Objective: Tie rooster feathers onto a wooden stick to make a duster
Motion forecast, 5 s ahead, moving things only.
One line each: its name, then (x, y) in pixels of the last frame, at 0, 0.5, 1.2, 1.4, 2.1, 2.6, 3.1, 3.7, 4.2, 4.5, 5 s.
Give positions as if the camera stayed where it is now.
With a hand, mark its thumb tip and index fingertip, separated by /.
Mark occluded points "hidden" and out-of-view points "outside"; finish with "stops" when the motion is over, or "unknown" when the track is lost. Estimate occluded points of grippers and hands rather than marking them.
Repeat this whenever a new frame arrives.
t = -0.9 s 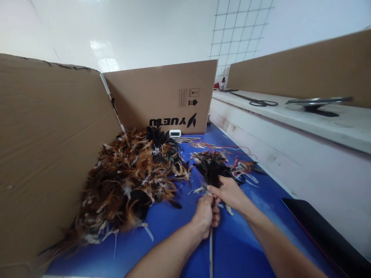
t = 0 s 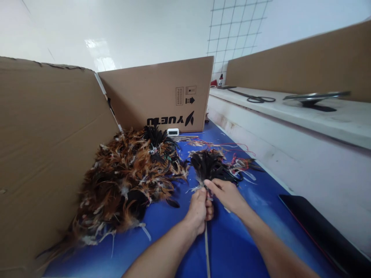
wooden stick with black feather bunch: (205, 186) (208, 184) (210, 185) (209, 185) (208, 187) (210, 188) (206, 186) (210, 187) (204, 183) (192, 177) (191, 178)
white string: (248, 176) (248, 176) (248, 176) (248, 176) (248, 176) (248, 176) (248, 176) (248, 176) (248, 176) (245, 172) (239, 166)
left hand: (206, 183)/(207, 197) (210, 185)/(210, 198) (209, 187)/(216, 196) (208, 187)/(215, 198) (208, 187)/(215, 195) (210, 189)/(217, 195) (212, 188)/(210, 196) (210, 187)/(213, 195) (206, 184)/(205, 193) (195, 177)/(194, 184) (194, 177)/(193, 184)
right hand: (206, 181)/(213, 193) (203, 179)/(197, 188) (207, 178)/(200, 191) (206, 179)/(200, 192) (206, 180)/(204, 191) (207, 182)/(208, 194) (206, 181)/(200, 186) (205, 180)/(201, 187) (206, 179)/(204, 187) (234, 170)/(232, 167) (247, 165)/(243, 168)

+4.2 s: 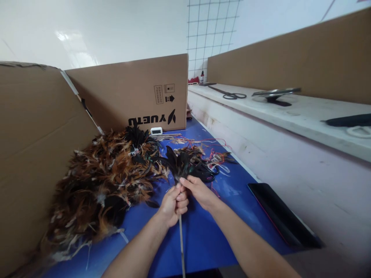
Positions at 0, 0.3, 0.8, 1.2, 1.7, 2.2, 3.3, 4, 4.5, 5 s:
wooden stick with black feather bunch: (179, 181) (169, 177) (169, 178) (169, 179) (171, 181) (172, 181) (168, 180) stops
white string: (224, 169) (220, 166) (214, 161) (210, 175) (187, 193) (186, 198) (178, 205) (180, 209) (187, 202) (184, 194)
left hand: (181, 183)/(181, 191) (171, 177)/(171, 184) (171, 177)/(171, 184) (172, 178)/(173, 184) (173, 179)/(175, 186) (174, 180)/(176, 186) (169, 179)/(171, 183) stops
right hand: (180, 178)/(180, 185) (208, 166)/(207, 163) (220, 160)/(218, 163) (206, 167)/(205, 170) (187, 185)/(188, 191) (188, 189)/(189, 196) (183, 202)/(178, 201) (181, 202)/(178, 205) (181, 199)/(185, 200) (185, 189)/(186, 189)

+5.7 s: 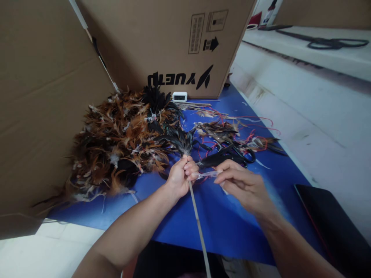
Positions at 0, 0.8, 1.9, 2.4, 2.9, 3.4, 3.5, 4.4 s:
wooden stick with black feather bunch: (187, 156) (186, 156) (187, 156) (189, 156) (188, 155) (183, 153) (183, 152) (177, 148)
white string: (208, 175) (199, 179) (198, 181) (202, 179) (212, 174) (251, 150) (251, 151) (262, 168)
small bundle of black feathers: (220, 157) (220, 157) (220, 157) (220, 157) (220, 157) (220, 157) (220, 157) (203, 132)
left hand: (186, 155)/(188, 160) (187, 155)/(189, 160) (187, 155)/(189, 160) (193, 153)/(192, 162) (192, 151)/(192, 163) (187, 149)/(187, 158) (188, 149)/(187, 158) (179, 146)/(180, 154)
right hand: (219, 179)/(215, 183) (204, 183)/(204, 187) (202, 184)/(201, 185) (203, 182)/(203, 182) (222, 170)/(215, 171) (256, 162)/(249, 153) (258, 161)/(248, 151) (209, 131)/(210, 133)

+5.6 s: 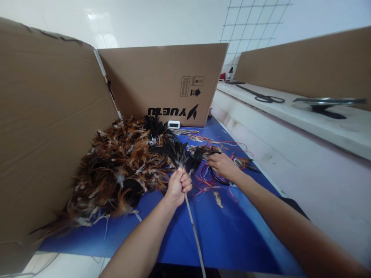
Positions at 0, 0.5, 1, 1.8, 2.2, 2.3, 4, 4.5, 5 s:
wooden stick with black feather bunch: (181, 168) (182, 170) (186, 172) (200, 181) (208, 186) (209, 186) (222, 201) (226, 202) (218, 196)
pink-red string: (203, 181) (203, 181) (205, 181) (209, 186) (211, 185) (204, 181) (201, 187) (203, 189) (207, 188)
left hand: (183, 166)/(183, 173) (185, 167)/(184, 175) (189, 169)/(189, 175) (206, 178)/(205, 188) (216, 186)/(209, 195) (218, 188)/(210, 196) (227, 202)/(220, 211) (227, 205)/(220, 215) (219, 196)/(216, 205)
right hand: (211, 166)/(208, 167) (217, 157)/(217, 158) (209, 176)/(214, 176) (210, 183)/(209, 185) (216, 180)/(210, 183) (213, 179)/(208, 183) unknown

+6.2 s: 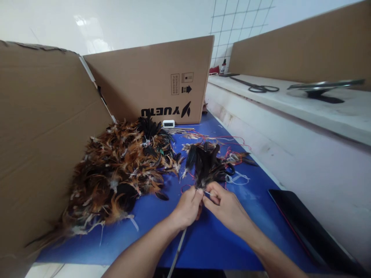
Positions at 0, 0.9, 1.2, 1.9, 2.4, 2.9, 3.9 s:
pink-red string: (204, 192) (202, 191) (202, 192) (193, 188) (198, 190) (200, 192) (200, 188)
left hand: (203, 188)/(202, 199) (205, 187)/(201, 197) (204, 189)/(202, 199) (207, 197)/(206, 202) (204, 194)/(204, 200) (204, 191)/(198, 196) (200, 191)/(200, 196)
right hand: (204, 195)/(208, 197) (204, 193)/(207, 197) (205, 194)/(208, 199) (199, 188)/(204, 196) (202, 186)/(206, 194) stops

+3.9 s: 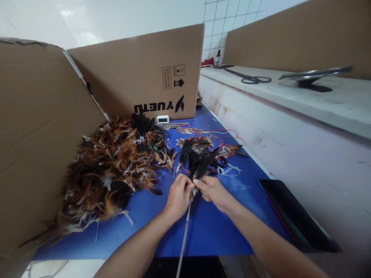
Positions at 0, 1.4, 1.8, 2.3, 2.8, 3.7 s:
wooden stick with black feather bunch: (194, 183) (191, 184) (191, 185) (192, 187) (190, 189) (189, 191)
pink-red string: (192, 181) (191, 185) (191, 186) (193, 188) (192, 191) (191, 193)
left hand: (191, 184)/(191, 189) (188, 182)/(189, 187) (188, 184)/(190, 189) (190, 186)/(192, 190) (190, 193)/(192, 195) (189, 192)/(190, 196)
right hand: (193, 179)/(202, 186) (197, 187)/(195, 193) (195, 187)/(196, 195) (197, 188)/(199, 196) (197, 192)/(199, 199) (194, 194)/(197, 200)

